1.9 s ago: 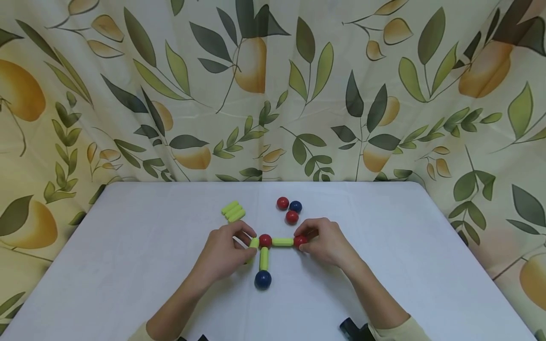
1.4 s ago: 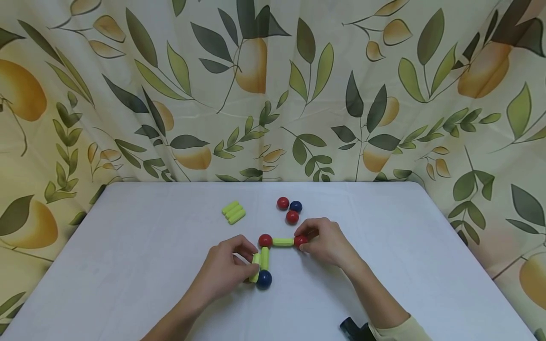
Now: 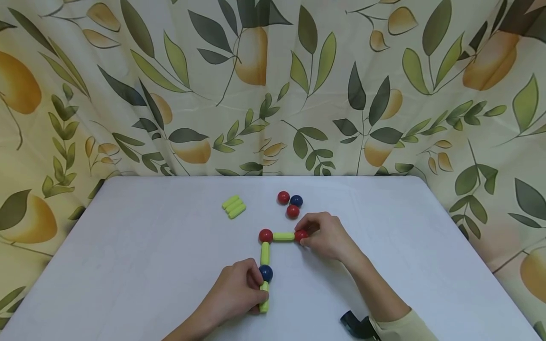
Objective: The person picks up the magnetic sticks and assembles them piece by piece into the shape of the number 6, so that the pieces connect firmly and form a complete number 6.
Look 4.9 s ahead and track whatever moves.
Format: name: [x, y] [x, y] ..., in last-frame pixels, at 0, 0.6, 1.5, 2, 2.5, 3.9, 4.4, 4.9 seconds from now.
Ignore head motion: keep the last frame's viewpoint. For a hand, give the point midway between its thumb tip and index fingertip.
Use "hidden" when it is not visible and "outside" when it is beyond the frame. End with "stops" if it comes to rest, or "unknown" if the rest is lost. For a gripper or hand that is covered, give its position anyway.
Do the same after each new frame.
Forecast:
left hand: [273, 291] [273, 293] [272, 291] [272, 288] [269, 242] [278, 236] stops

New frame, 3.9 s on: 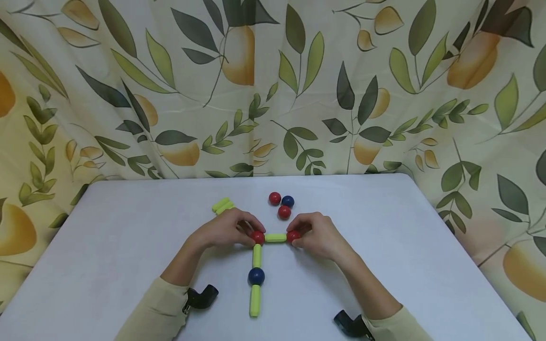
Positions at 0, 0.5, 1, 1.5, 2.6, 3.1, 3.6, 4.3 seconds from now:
right hand: [299, 237] [299, 237] [300, 237] [299, 236] [296, 210] [293, 213] stops

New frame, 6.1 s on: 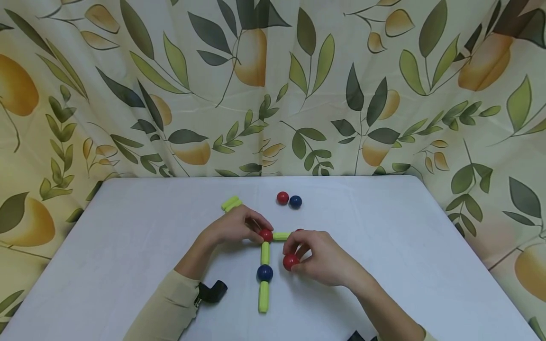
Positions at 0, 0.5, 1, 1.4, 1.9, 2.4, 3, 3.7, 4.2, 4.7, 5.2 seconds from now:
red magnetic ball: [291, 261] [287, 281] [283, 300] [279, 318] [272, 323] [269, 322] [264, 322] stops
right hand: [296, 261] [293, 281] [289, 299] [281, 317] [272, 318] [270, 317] [269, 316] [269, 317] [269, 316] [270, 314] [277, 300]

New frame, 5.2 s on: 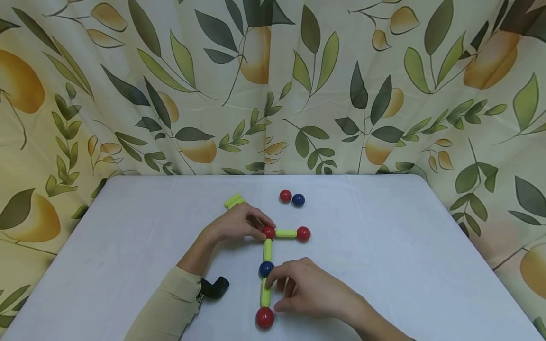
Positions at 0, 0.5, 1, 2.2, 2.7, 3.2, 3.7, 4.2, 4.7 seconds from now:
lime green magnetic stick: hidden hidden hidden [239, 209] [239, 210] [241, 210] [242, 210] [245, 209] [262, 216]
left hand: [281, 231] [281, 231] [280, 231] [254, 204] [254, 210] [255, 209] [253, 208] [258, 208] [276, 215]
right hand: [280, 297] [308, 236] stops

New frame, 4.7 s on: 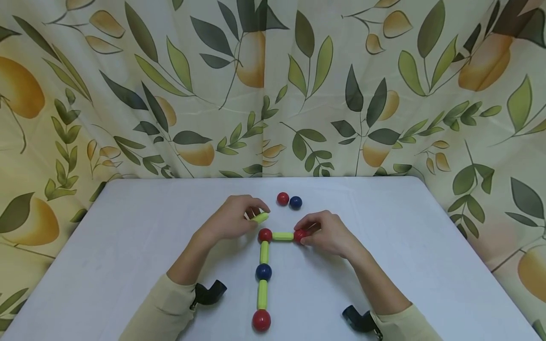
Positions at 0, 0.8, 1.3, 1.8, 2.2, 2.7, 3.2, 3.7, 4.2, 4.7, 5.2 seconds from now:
lime green magnetic stick: [259, 219] [285, 253] [289, 265] [288, 272] stops
left hand: [273, 218] [299, 253] [302, 266] [302, 272] [301, 272] [303, 272] [302, 273] [301, 274] [300, 273] [285, 234] [254, 205]

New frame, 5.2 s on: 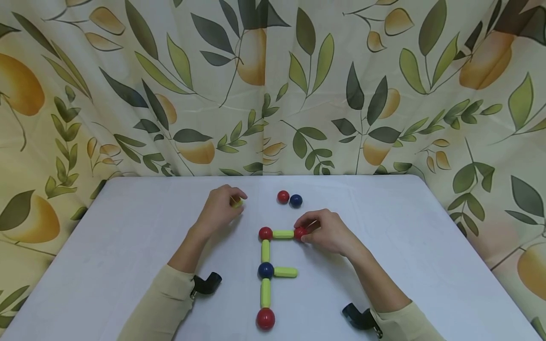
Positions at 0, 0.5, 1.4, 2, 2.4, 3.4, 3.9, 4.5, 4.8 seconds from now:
lime green magnetic stick: [235, 204] [235, 203] [236, 206] [238, 207] [246, 213] [268, 241] [279, 254] [285, 267] [288, 273]
left hand: [254, 203] [247, 203] [247, 206] [251, 208] [260, 214] [283, 242] [293, 256] [298, 268] [301, 274]

